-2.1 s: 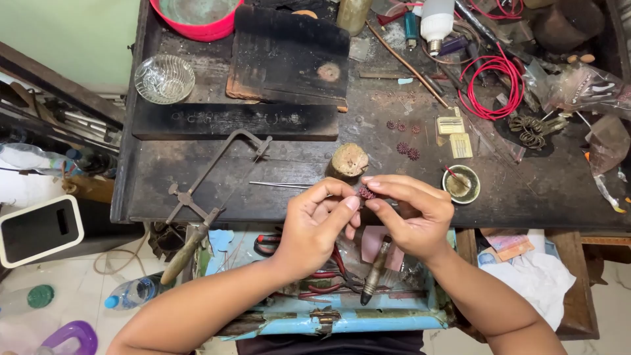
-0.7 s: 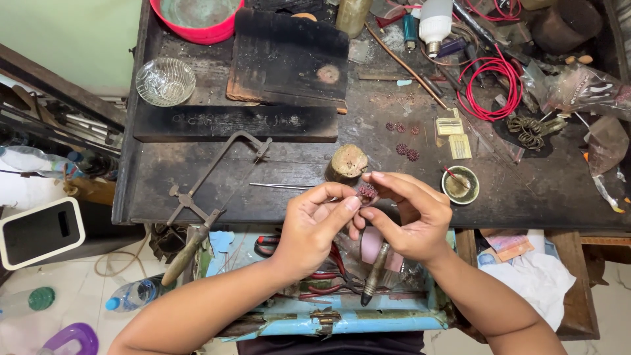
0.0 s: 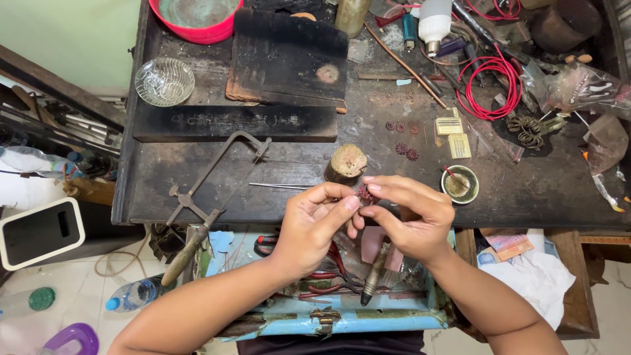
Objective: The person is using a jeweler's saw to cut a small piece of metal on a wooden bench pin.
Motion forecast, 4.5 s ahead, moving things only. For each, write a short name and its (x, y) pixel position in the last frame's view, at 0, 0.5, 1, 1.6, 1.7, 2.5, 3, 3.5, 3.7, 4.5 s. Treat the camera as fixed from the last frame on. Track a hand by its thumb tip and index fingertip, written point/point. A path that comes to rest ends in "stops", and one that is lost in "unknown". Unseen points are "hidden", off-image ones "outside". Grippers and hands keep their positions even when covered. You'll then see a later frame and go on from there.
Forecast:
left hand: (355, 201)/(359, 197) (356, 202)/(359, 197) (355, 200)/(358, 198) (352, 199)/(361, 201) (352, 200)/(359, 202) (351, 199)/(354, 190) (353, 197)/(357, 193) (351, 197)/(355, 195) (351, 197)/(356, 195) (350, 195)/(353, 182)
right hand: (361, 205)/(369, 189) (363, 205)/(370, 193) (362, 205)/(370, 190) (359, 210)/(368, 188) (360, 210)/(367, 188) (365, 195)/(372, 172) (358, 200)/(364, 175) (365, 193)/(365, 182) (364, 194)/(364, 183) (368, 198)/(381, 183)

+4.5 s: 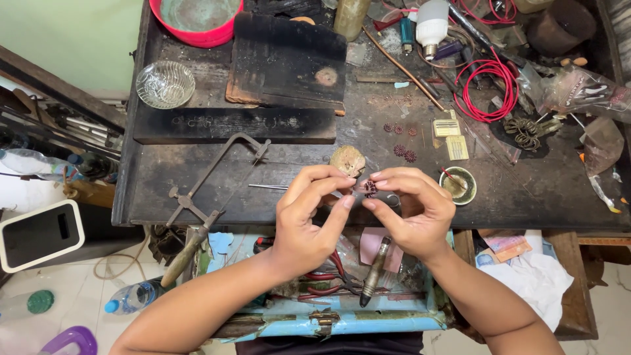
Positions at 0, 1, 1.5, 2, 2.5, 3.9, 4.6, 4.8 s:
copper flower-shaped ornament: (370, 187) (368, 191) (367, 191) (366, 192) (373, 195) stops
small metal ring band: (359, 188) (359, 190) (358, 190) (357, 188) (372, 184) (374, 189) (365, 196) (362, 198)
left hand: (348, 195)/(351, 182) (347, 194)/(352, 186) (348, 194)/(352, 187) (349, 197)/(351, 180) (351, 198)/(352, 188) (357, 208)/(357, 198) stops
right hand: (365, 198)/(379, 183) (362, 201)/(375, 188) (362, 201)/(375, 187) (363, 203)/(377, 189) (364, 198)/(389, 193) (366, 206)/(392, 203) (367, 198)/(386, 201) (368, 197)/(383, 203)

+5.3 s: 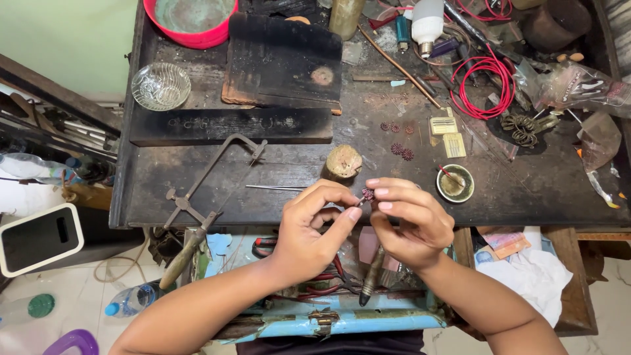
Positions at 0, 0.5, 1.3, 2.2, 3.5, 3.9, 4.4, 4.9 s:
jeweler's saw: (204, 196) (204, 196) (204, 196) (204, 196) (204, 196) (204, 196) (204, 195) (359, 202)
copper flower-shaped ornament: (368, 194) (365, 195) (366, 194) hidden hidden (358, 209) stops
small metal ring band: (360, 201) (359, 199) (357, 196) (362, 212) (361, 184) (372, 169) (361, 166) (362, 165)
left hand: (355, 209)/(355, 202) (359, 208)/(360, 207) (349, 201)/(353, 199) (355, 213)/(358, 222) (355, 196)/(361, 191) (232, 224)/(202, 206) (200, 237)/(198, 229) (340, 250)/(339, 222)
right hand: (369, 201)/(379, 207) (363, 205)/(374, 195) (359, 200)/(367, 188) (411, 161)/(414, 161) (362, 197)/(371, 179) (370, 180)/(381, 161) (360, 176)/(364, 170) (363, 175)/(365, 173)

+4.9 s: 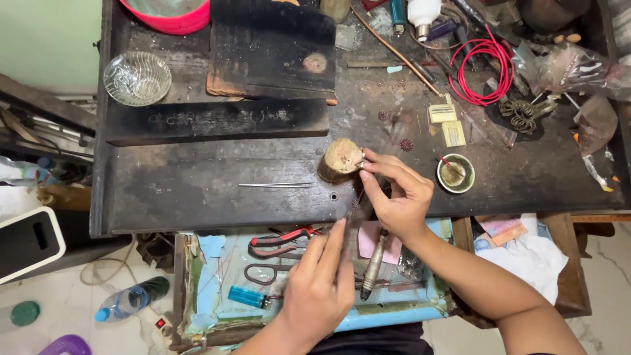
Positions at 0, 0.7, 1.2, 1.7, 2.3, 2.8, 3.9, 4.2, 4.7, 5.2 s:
jeweler's saw: (363, 202) (375, 188) (374, 187) (360, 187) (337, 195) (335, 197) (331, 203) (330, 204) (336, 192) (330, 207)
left hand: (343, 252)/(342, 222) (352, 236)/(352, 203) (354, 235)/(350, 201) (350, 234)/(347, 198) (351, 244)/(347, 213) (349, 247)/(344, 215) (346, 255)/(340, 223) (345, 256)/(339, 224) (349, 240)/(345, 210) (344, 256)/(341, 224)

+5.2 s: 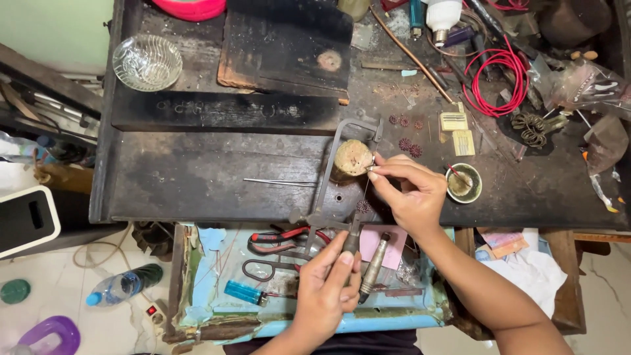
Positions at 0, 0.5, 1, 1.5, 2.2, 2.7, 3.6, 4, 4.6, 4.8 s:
jeweler's saw: (338, 206) (341, 197) (337, 202) (338, 206) (339, 202) (335, 208) (364, 213) (379, 232) (384, 223) (383, 227)
left hand: (349, 257)/(347, 224) (354, 247)/(351, 215) (350, 254)/(345, 222) (349, 259)/(342, 225) (350, 256)/(343, 222) (346, 260)/(341, 226) (354, 265)/(352, 229) (355, 270)/(355, 237) stops

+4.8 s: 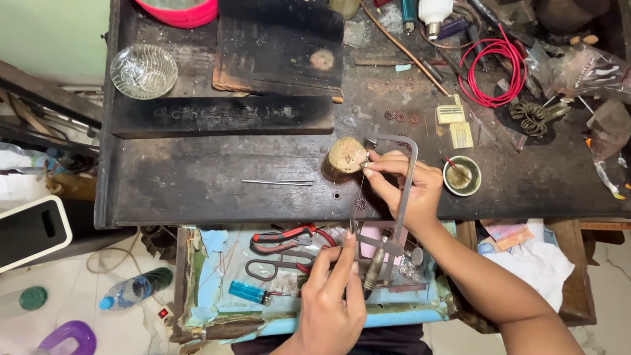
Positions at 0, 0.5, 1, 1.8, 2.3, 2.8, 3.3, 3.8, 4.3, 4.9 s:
jeweler's saw: (379, 224) (380, 221) (379, 221) (377, 225) (376, 232) (262, 189) (301, 147) (313, 191) (382, 195) (385, 190)
small metal ring band: (365, 163) (365, 162) (366, 162) (366, 162) (367, 163) (393, 166) (370, 217) (384, 176) (366, 163) (366, 164)
left hand: (350, 268)/(351, 235) (352, 263)/(352, 232) (352, 264)/(352, 231) (348, 266)/(350, 235) (349, 272)/(348, 241) (304, 238)/(308, 235) (357, 226)/(344, 203) (322, 263)/(340, 268) (349, 243)/(354, 208) (354, 238)/(358, 201)
right hand: (368, 170)/(370, 168) (369, 169)/(370, 168) (366, 169)/(369, 168) (368, 169)/(372, 167) (369, 169)/(372, 168) (389, 177)/(406, 161) (371, 222)/(389, 219) (377, 182)/(388, 174) (365, 170)/(372, 166) (367, 171)/(372, 168)

